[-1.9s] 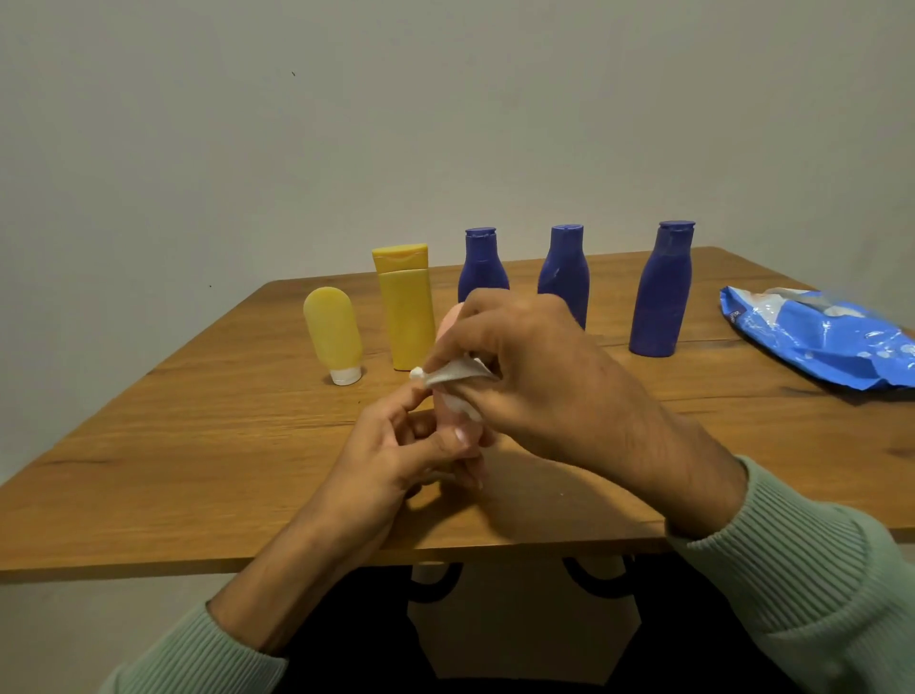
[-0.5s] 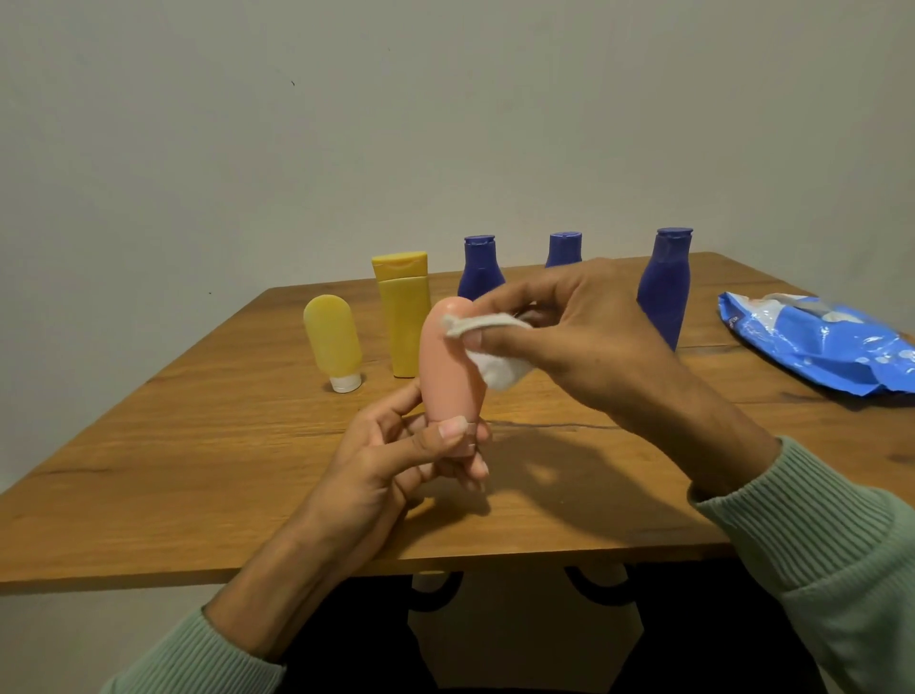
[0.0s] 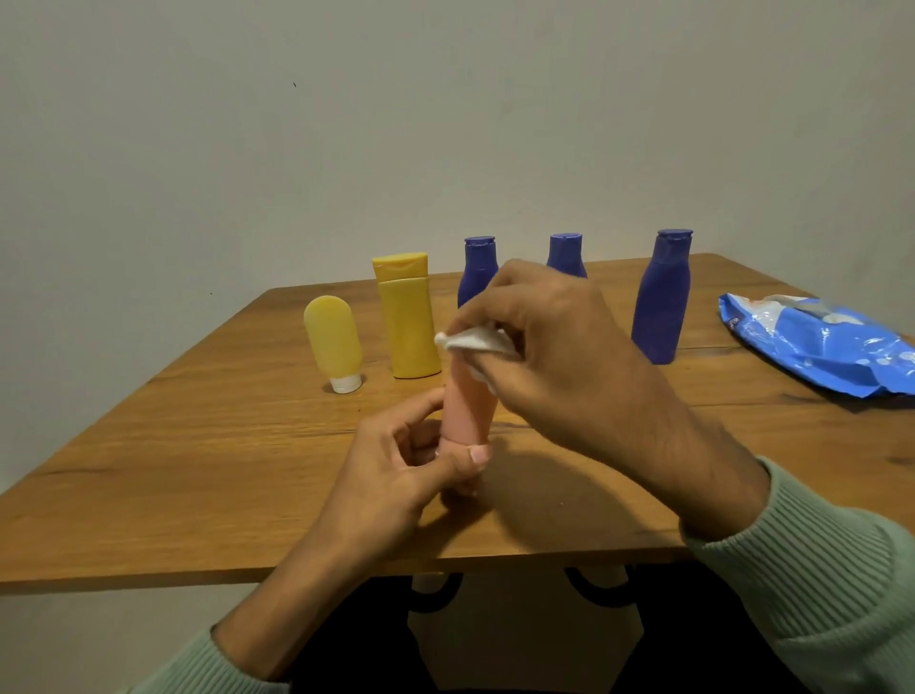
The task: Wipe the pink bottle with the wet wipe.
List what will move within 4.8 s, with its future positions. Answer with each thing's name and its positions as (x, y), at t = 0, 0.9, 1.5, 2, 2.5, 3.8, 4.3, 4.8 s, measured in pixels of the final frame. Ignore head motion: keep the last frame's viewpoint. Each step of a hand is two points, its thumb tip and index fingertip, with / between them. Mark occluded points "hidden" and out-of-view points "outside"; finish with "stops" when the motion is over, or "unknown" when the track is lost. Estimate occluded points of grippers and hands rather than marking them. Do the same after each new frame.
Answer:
pink squeeze bottle: (467, 393) (449, 370) (428, 365) (424, 356) (404, 372) (363, 388) (363, 392) (396, 397)
white wet wipe: (479, 348) (503, 338) (484, 381) (487, 369) (491, 363) (451, 389) (457, 401) (444, 400)
left hand: (493, 453)/(485, 393) (465, 421)/(483, 386) (443, 405)/(479, 376) (438, 406)/(469, 373) (405, 381)/(449, 377) (407, 381)/(412, 363) (403, 385)/(415, 375) (392, 368)/(424, 366)
right hand: (453, 344)/(439, 319) (472, 319)/(471, 294) (452, 366)/(441, 344) (462, 349)/(456, 328) (463, 343)/(448, 323) (422, 374)/(413, 348) (425, 381)/(417, 359) (416, 377)/(410, 355)

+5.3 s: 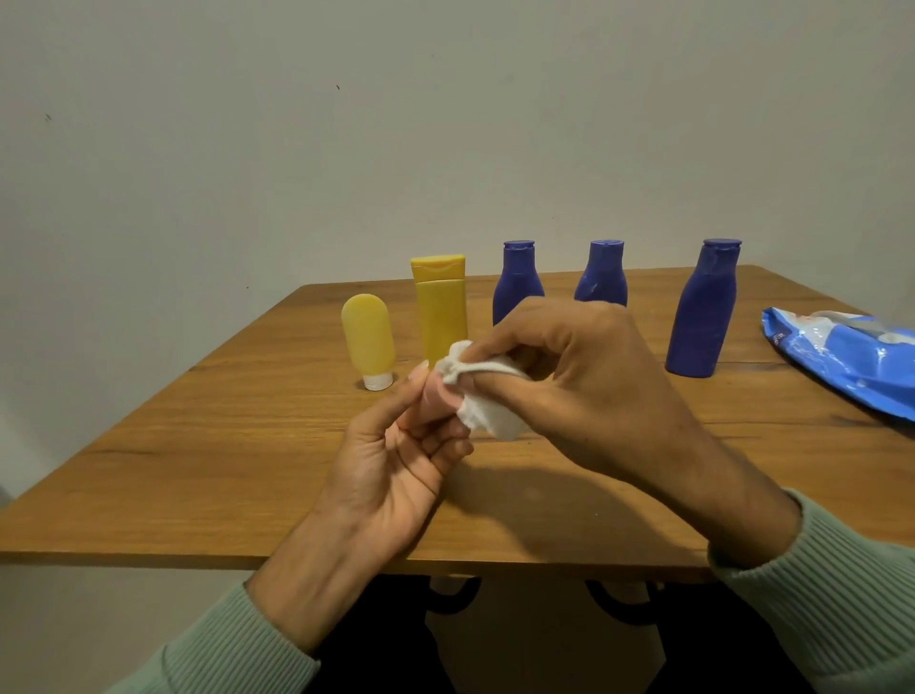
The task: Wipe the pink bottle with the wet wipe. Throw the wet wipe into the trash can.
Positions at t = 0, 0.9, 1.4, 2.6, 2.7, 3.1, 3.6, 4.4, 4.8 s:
pink squeeze bottle: (436, 398) (441, 394) (442, 395) (397, 363) (371, 356) (288, 346) (288, 344) (295, 349) (295, 349)
white wet wipe: (482, 395) (494, 387) (503, 390) (506, 397) (482, 404) (366, 409) (306, 424) (230, 455) (213, 462)
left hand: (434, 370)/(466, 372) (435, 368)/(463, 372) (436, 377)/(462, 370) (455, 389)/(375, 317) (420, 382)/(358, 315) (325, 373)/(272, 308) (308, 377)/(272, 315) (236, 344)/(203, 304) (273, 298)/(259, 291)
right hand: (462, 371)/(460, 344) (463, 372)/(459, 344) (470, 377)/(464, 347) (482, 371)/(477, 357) (456, 379)/(452, 364) (353, 387)/(347, 383) (293, 409)/(284, 408) (219, 450)/(209, 427) (219, 475)/(227, 417)

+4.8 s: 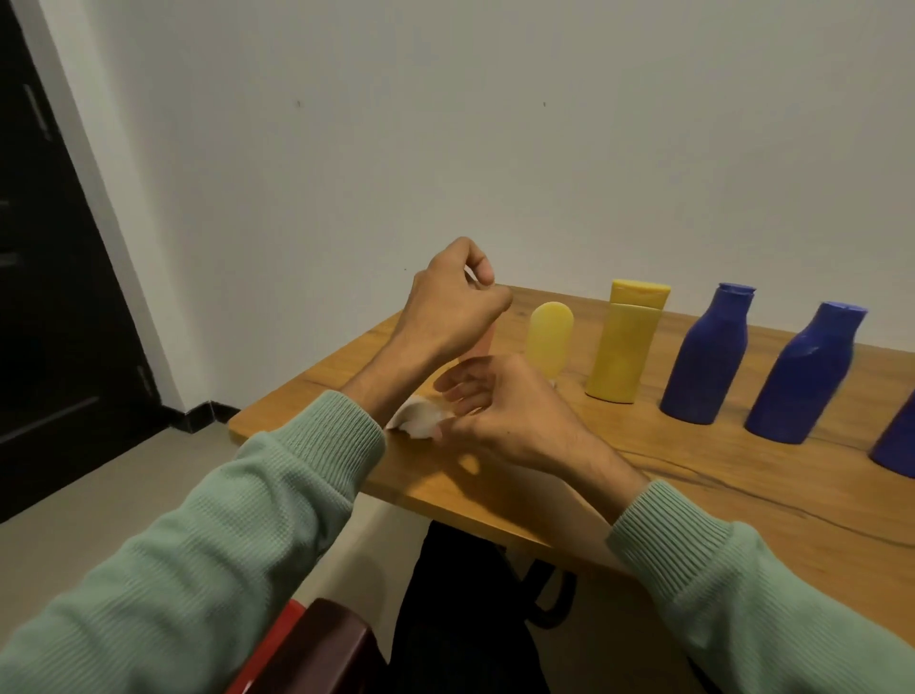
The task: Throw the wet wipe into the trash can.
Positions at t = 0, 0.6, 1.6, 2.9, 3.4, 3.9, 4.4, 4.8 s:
dark blue bottle: (898, 442) (898, 442) outside outside outside outside stops
left hand: (502, 291)/(490, 281) (777, 357)/(787, 343) outside (914, 333)/(903, 318) outside/(901, 312) outside (891, 317)/(875, 278) (824, 353)/(806, 325)
right hand: (429, 430)/(435, 383) (730, 425)/(728, 409) outside (904, 349)/(901, 319) (907, 352)/outside outside (910, 340)/(894, 306) (831, 359)/(816, 337)

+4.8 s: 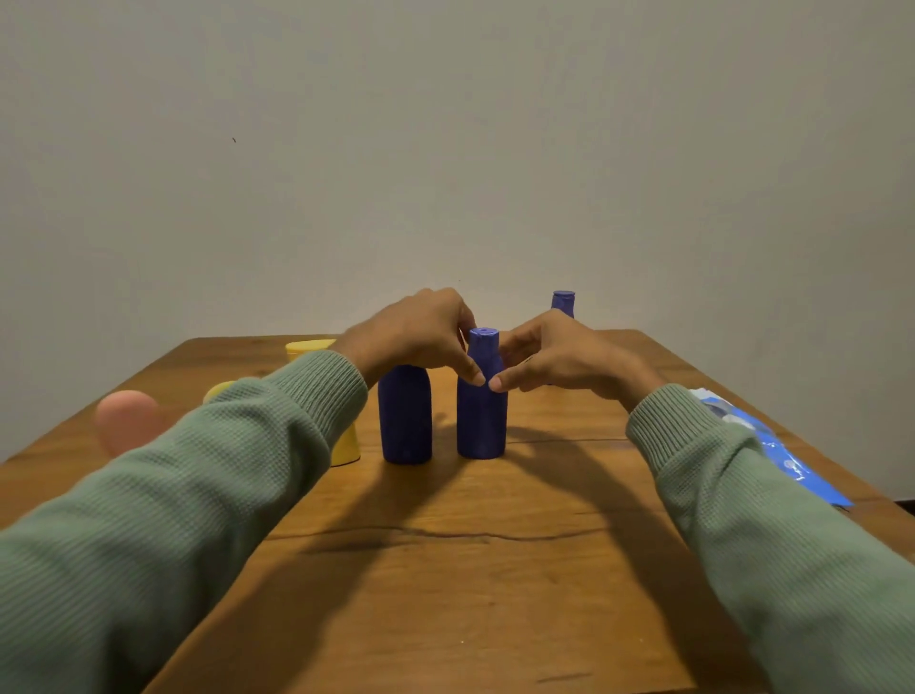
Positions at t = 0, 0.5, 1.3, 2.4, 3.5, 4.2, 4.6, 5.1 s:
dark blue bottle: (482, 396) (478, 386) (479, 334) (484, 340) (485, 349) stops
dark blue bottle: (406, 406) (406, 406) (406, 406) (406, 406) (406, 406) (400, 358) (410, 326) (416, 337)
left hand: (485, 376)/(475, 350) (486, 360)/(478, 340) (479, 311)/(473, 298) (477, 312)/(475, 303) (365, 314)/(398, 313) (400, 331)/(399, 318) (407, 301)/(403, 290) (415, 315)/(413, 301)
right hand: (490, 381)/(484, 359) (490, 371)/(483, 352) (487, 319)/(484, 307) (493, 325)/(488, 312) (433, 345)/(429, 324) (404, 334)/(406, 323) (404, 290)/(412, 296) (419, 307)/(422, 306)

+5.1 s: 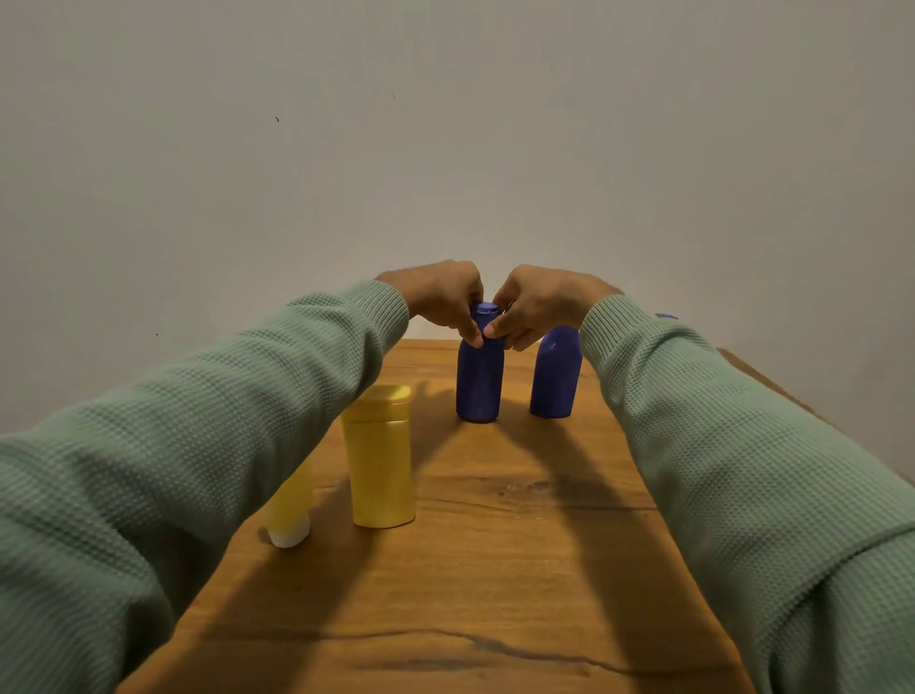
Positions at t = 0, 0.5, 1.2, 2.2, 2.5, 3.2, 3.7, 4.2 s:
tall yellow shampoo bottle: (380, 456) (380, 456) (380, 456) (367, 427) (359, 371) (366, 368) (365, 370) (322, 389)
left hand: (480, 338)/(477, 320) (479, 336)/(476, 316) (418, 302)/(423, 296) (349, 381)/(353, 364) (346, 336)/(349, 313) (359, 337)/(364, 312) (360, 336)/(367, 307) (297, 341)/(314, 323)
right hand: (487, 332)/(488, 327) (483, 334)/(482, 324) (512, 306)/(508, 301) (380, 385)/(379, 370) (365, 335)/(371, 317) (376, 334)/(379, 314) (378, 335)/(383, 311) (370, 334)/(375, 331)

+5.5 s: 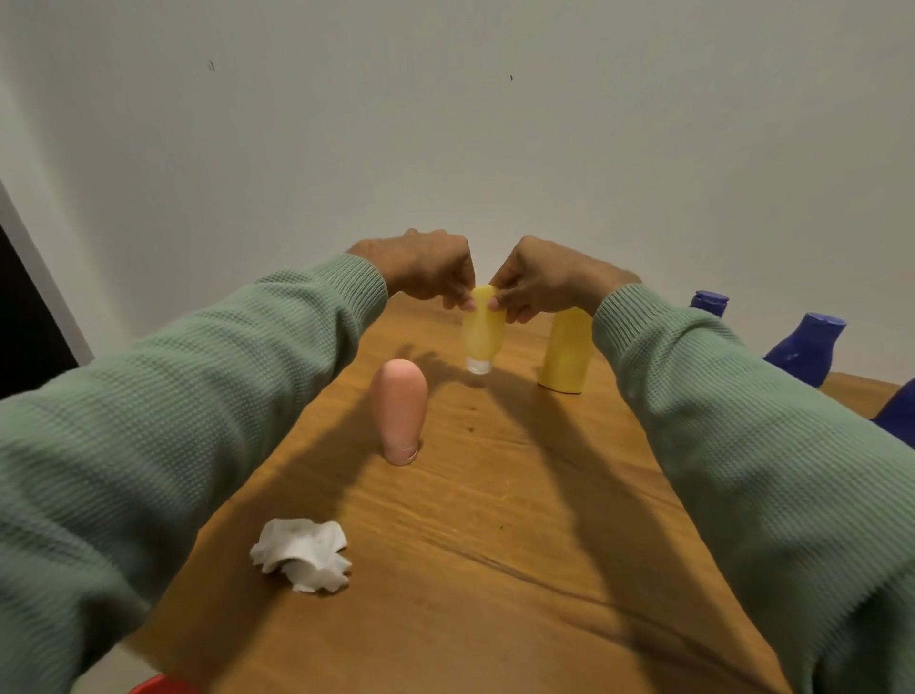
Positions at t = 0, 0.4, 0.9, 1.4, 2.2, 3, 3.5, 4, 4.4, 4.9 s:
pink squeeze bottle: (400, 409) (400, 409) (400, 409) (400, 409) (399, 410) (394, 326) (393, 329) stops
small yellow squeeze bottle with white cap: (482, 329) (476, 335) (477, 336) (474, 354) stops
left hand: (476, 305)/(460, 305) (471, 309)/(457, 310) (469, 311)/(458, 309) (398, 308)/(413, 299) (385, 395)/(386, 380) (386, 317)/(386, 299) (386, 322)/(390, 300) (374, 306)/(379, 267) (402, 285)/(414, 266) (525, 304)/(520, 271)
right hand: (488, 302)/(486, 293) (484, 307)/(485, 301) (487, 308)/(485, 300) (482, 294)/(481, 277) (423, 398)/(413, 380) (416, 314)/(409, 303) (412, 321)/(408, 305) (412, 313)/(415, 282) (437, 303)/(437, 274) (554, 299)/(558, 281)

